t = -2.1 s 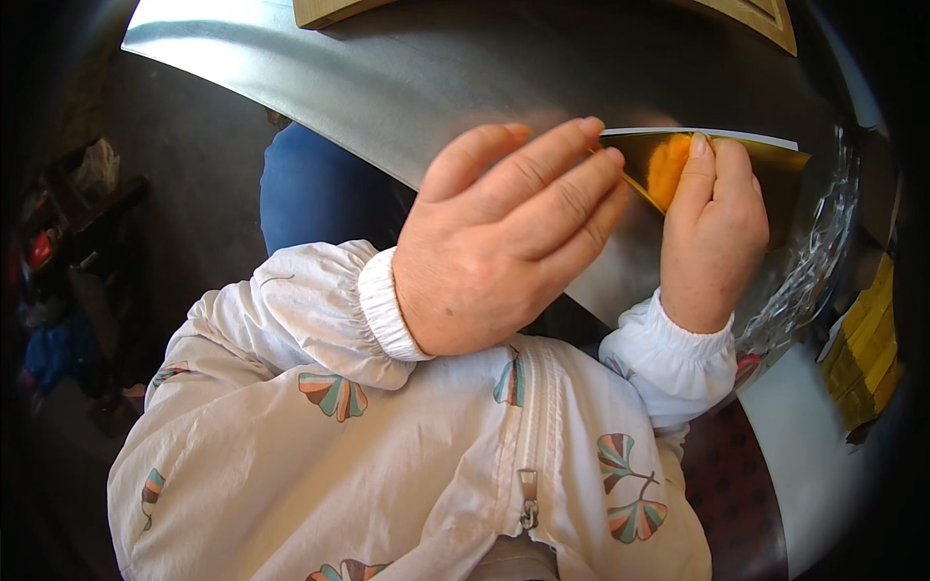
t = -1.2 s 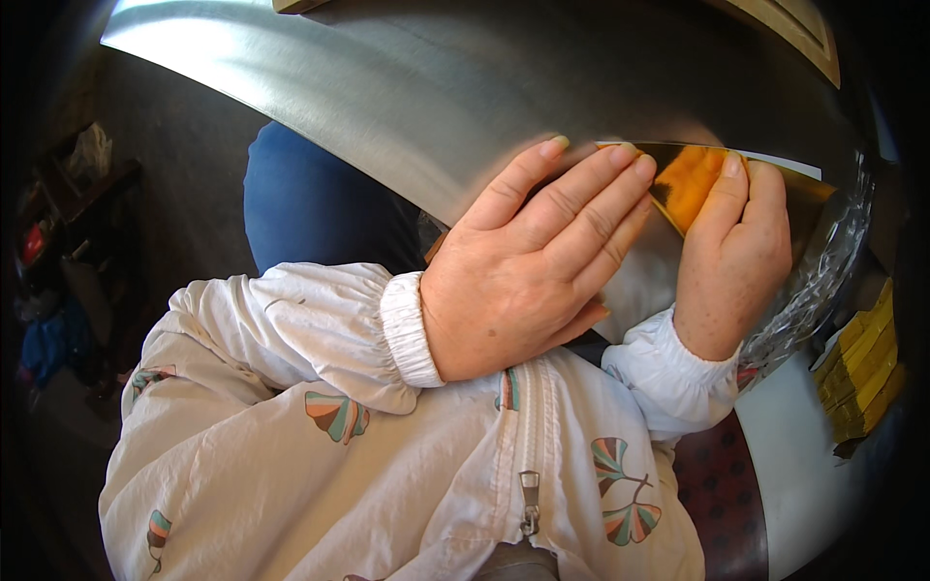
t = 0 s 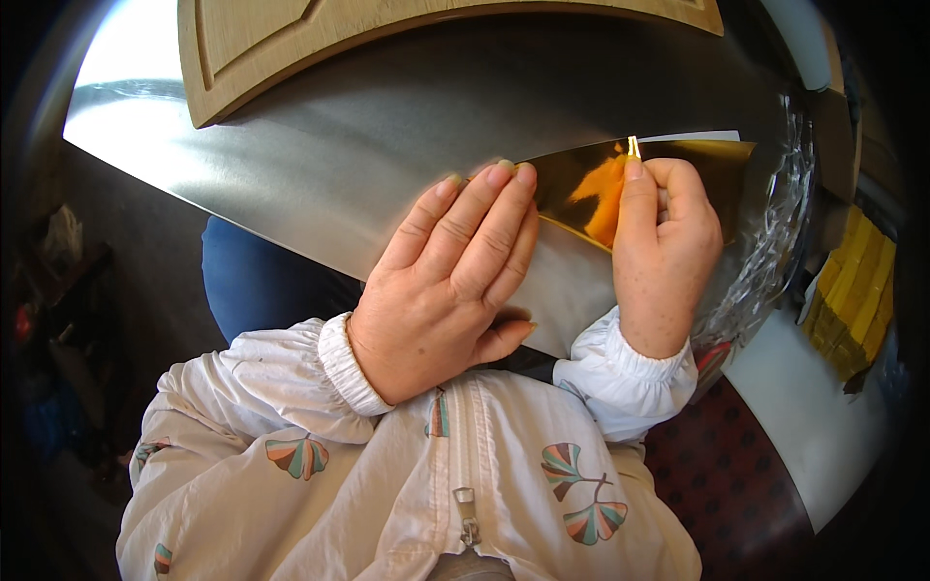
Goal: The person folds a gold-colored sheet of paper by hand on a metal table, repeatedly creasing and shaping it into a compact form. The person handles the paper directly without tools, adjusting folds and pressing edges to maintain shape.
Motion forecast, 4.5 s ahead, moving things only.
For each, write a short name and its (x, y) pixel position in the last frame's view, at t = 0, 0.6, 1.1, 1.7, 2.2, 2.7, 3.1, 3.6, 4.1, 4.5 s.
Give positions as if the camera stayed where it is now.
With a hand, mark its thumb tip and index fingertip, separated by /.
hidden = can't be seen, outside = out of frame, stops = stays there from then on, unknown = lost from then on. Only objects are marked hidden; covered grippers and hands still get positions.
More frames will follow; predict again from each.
gold foil paper sheet: (610, 189) (618, 170) (657, 192) (670, 197) (671, 195) (619, 266) (599, 269) (611, 279) (638, 287) (652, 286)
left hand: (514, 324)/(522, 208) (559, 322)/(605, 188) (564, 309)/(599, 176) (548, 303)/(611, 192) (552, 268)/(591, 165) (567, 201)/(645, 157) (595, 243)/(693, 220) (533, 301)/(555, 311) (555, 293)/(565, 291) (564, 281)/(570, 275)
right hand: (635, 164)/(635, 182) (625, 159)/(627, 172) (674, 231)/(681, 224) (613, 273)/(652, 243) (558, 270)/(615, 232) (594, 346)/(640, 316) (581, 324)/(611, 302) (590, 336)/(596, 328) (597, 325)/(607, 327) (617, 324)/(627, 319)

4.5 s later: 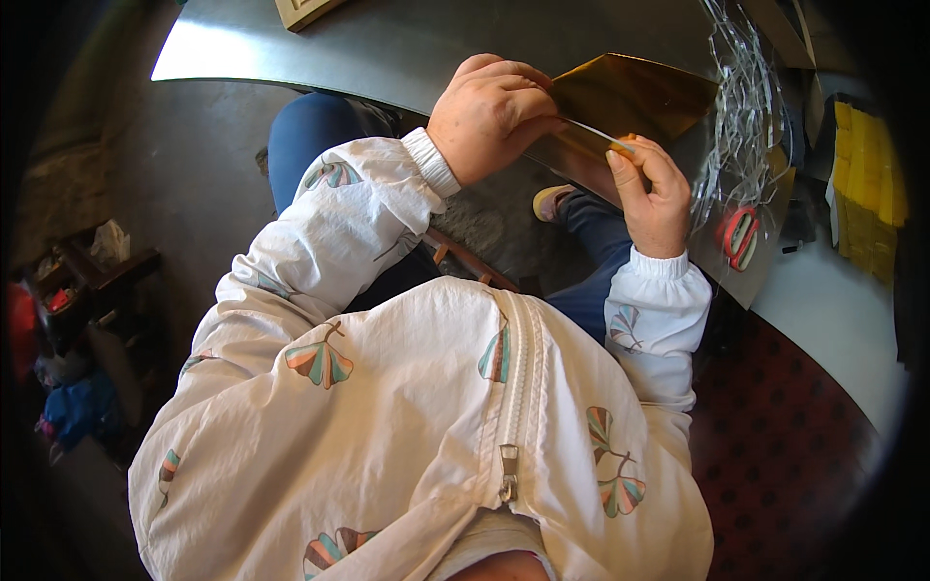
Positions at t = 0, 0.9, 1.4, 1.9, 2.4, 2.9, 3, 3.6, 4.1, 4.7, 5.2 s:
gold foil paper sheet: (622, 105) (625, 87) (615, 86) (612, 80) (599, 75) (591, 71) (588, 72) (596, 83) (626, 80) (793, 200) (787, 285)
left hand: (552, 123)/(551, 111) (573, 108)/(564, 95) (532, 96)/(530, 79) (530, 90)/(524, 83) (524, 96)/(521, 93) (517, 94)/(513, 82) (508, 97)/(507, 82) (515, 176)/(528, 129) (522, 110)/(527, 54) (722, 126)/(744, 70) (737, 202)/(720, 152)
right hand: (610, 149)/(620, 148) (610, 108)/(626, 131) (626, 92)/(636, 123) (622, 82)/(631, 109) (611, 70)/(626, 96) (600, 60)/(622, 83) (599, 59)/(623, 83) (600, 59)/(620, 79) (672, 99)/(678, 101) (884, 188)/(853, 199) (888, 271)/(858, 275)

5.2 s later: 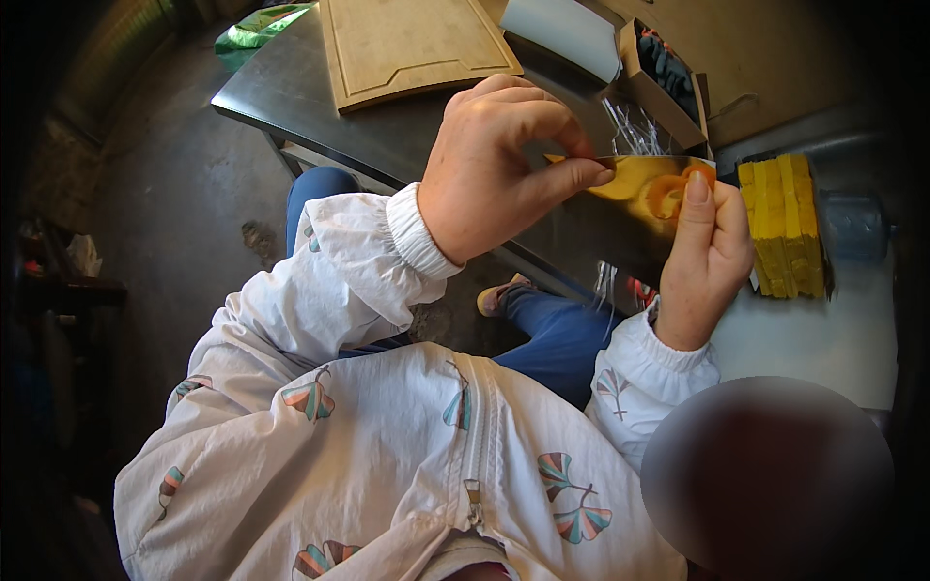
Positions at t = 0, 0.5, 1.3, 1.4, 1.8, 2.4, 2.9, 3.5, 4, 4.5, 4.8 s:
gold foil paper sheet: (632, 211) (608, 196) (537, 193) (538, 192) (537, 188) (531, 184) (529, 183) (528, 185) (530, 184) (551, 174) (558, 175)
left hand: (588, 178)/(572, 157) (577, 159)/(566, 146) (481, 213)/(479, 207) (484, 210)/(481, 203) (483, 207)/(478, 195) (482, 195)/(479, 180) (477, 193)/(474, 179) (466, 193)/(466, 183) (460, 186)/(459, 179) (506, 240)/(528, 191) (513, 246)/(524, 196)
right hand: (691, 175)/(686, 199) (652, 154)/(658, 172) (531, 211)/(537, 214) (535, 205)/(539, 213) (539, 196)/(541, 210) (542, 186)/(543, 204) (542, 182)/(546, 203) (540, 181)/(542, 200) stops

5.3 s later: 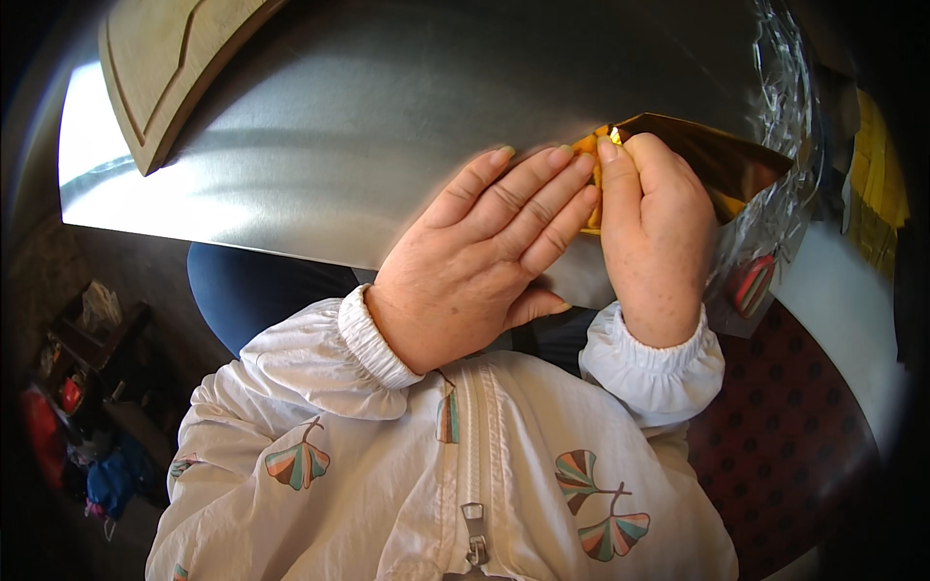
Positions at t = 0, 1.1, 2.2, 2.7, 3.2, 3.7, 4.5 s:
gold foil paper sheet: (668, 137) (678, 172) (588, 283) (560, 214) (551, 221) (538, 223) (540, 220)
left hand: (564, 304)/(587, 186) (547, 298)/(602, 195) (491, 231)/(503, 197) (494, 256)/(527, 220) (517, 278)/(521, 257) (498, 261)/(491, 251) (489, 234)/(486, 220)
right hand: (609, 146)/(616, 170) (575, 237)/(632, 173) (682, 299)/(672, 271) (608, 198)/(624, 165) (593, 272)/(605, 232) (628, 216)/(622, 207) (616, 190)/(638, 188)

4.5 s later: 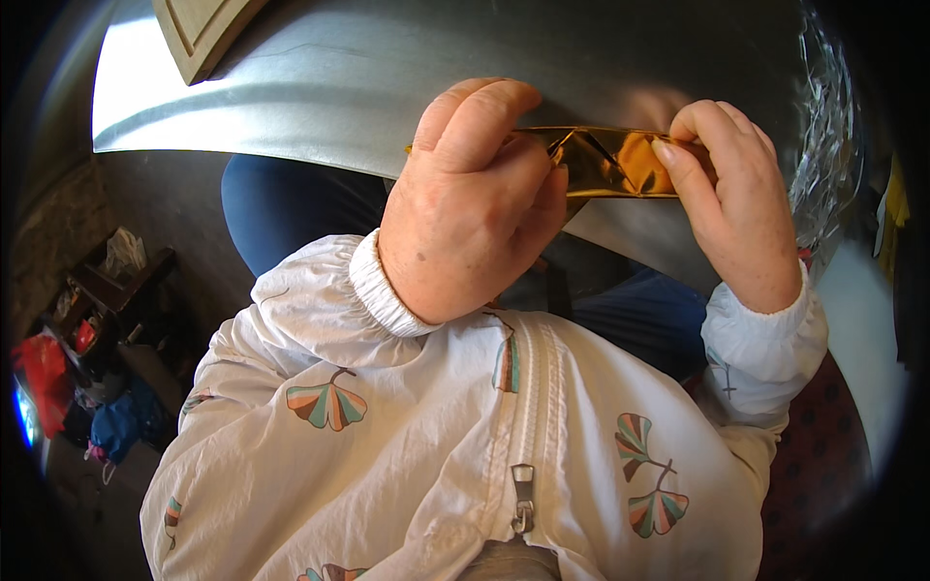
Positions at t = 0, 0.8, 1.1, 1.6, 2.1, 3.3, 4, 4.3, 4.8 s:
gold foil paper sheet: (593, 161) (599, 161) (618, 153) (633, 161) (636, 162) (626, 150) (565, 141) (583, 140) (607, 100)
left hand: (541, 167)/(540, 152) (536, 170)/(576, 134) (573, 219)/(619, 167) (564, 286)/(624, 176) (555, 291)/(621, 178) (552, 269)/(615, 173) (473, 267)/(498, 173) (492, 174)/(548, 138) (512, 172)/(544, 155)
right hand: (668, 144)/(690, 144) (662, 128)/(691, 139) (664, 127)/(692, 140) (671, 134)/(692, 142) (722, 139)/(736, 153) (676, 159)/(773, 162) (594, 185)/(648, 130) (582, 180)/(651, 123) (568, 178)/(558, 152)

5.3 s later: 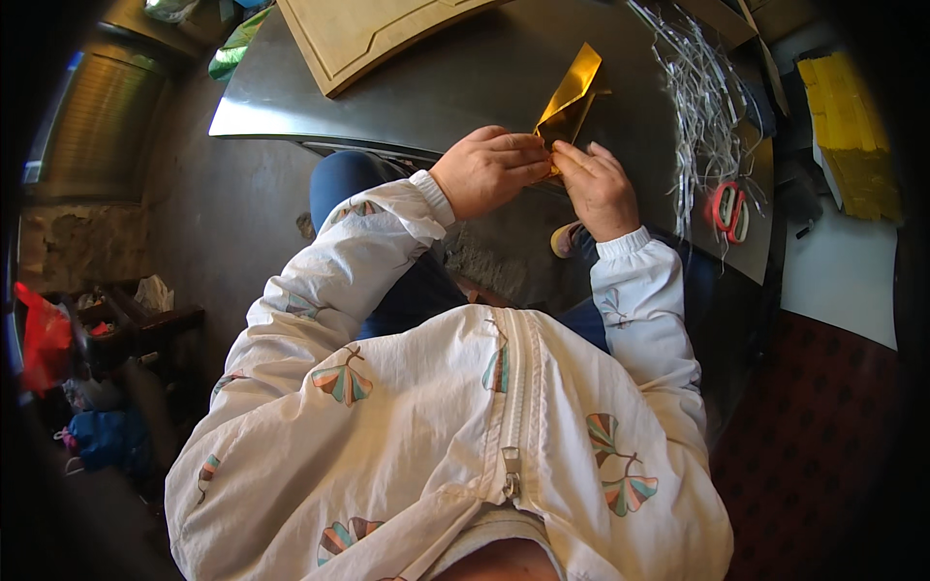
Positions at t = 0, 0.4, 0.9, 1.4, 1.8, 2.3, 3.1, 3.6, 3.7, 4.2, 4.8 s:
gold foil paper sheet: (564, 109) (566, 117) (568, 109) (566, 108) (561, 102) (563, 97) (560, 121) (554, 129) (553, 129) (549, 137) (547, 140)
left hand: (527, 176)/(553, 168) (531, 168)/(546, 150) (542, 154)/(539, 140) (536, 150)/(533, 140) (536, 145)/(529, 139) (541, 195)/(558, 155) (541, 233)/(559, 157) (550, 224)/(550, 160) (549, 220)/(549, 159) (548, 219)/(545, 167) (548, 220)/(543, 172)
right hand: (565, 166)/(555, 152) (547, 178)/(553, 155) (558, 157)/(563, 160) (564, 154)/(567, 166) (570, 140)/(574, 161) (571, 132)/(571, 150) (610, 132)/(598, 116) (570, 204)/(565, 177) (562, 200)/(558, 174) (557, 195)/(556, 171) (557, 194)/(556, 172)

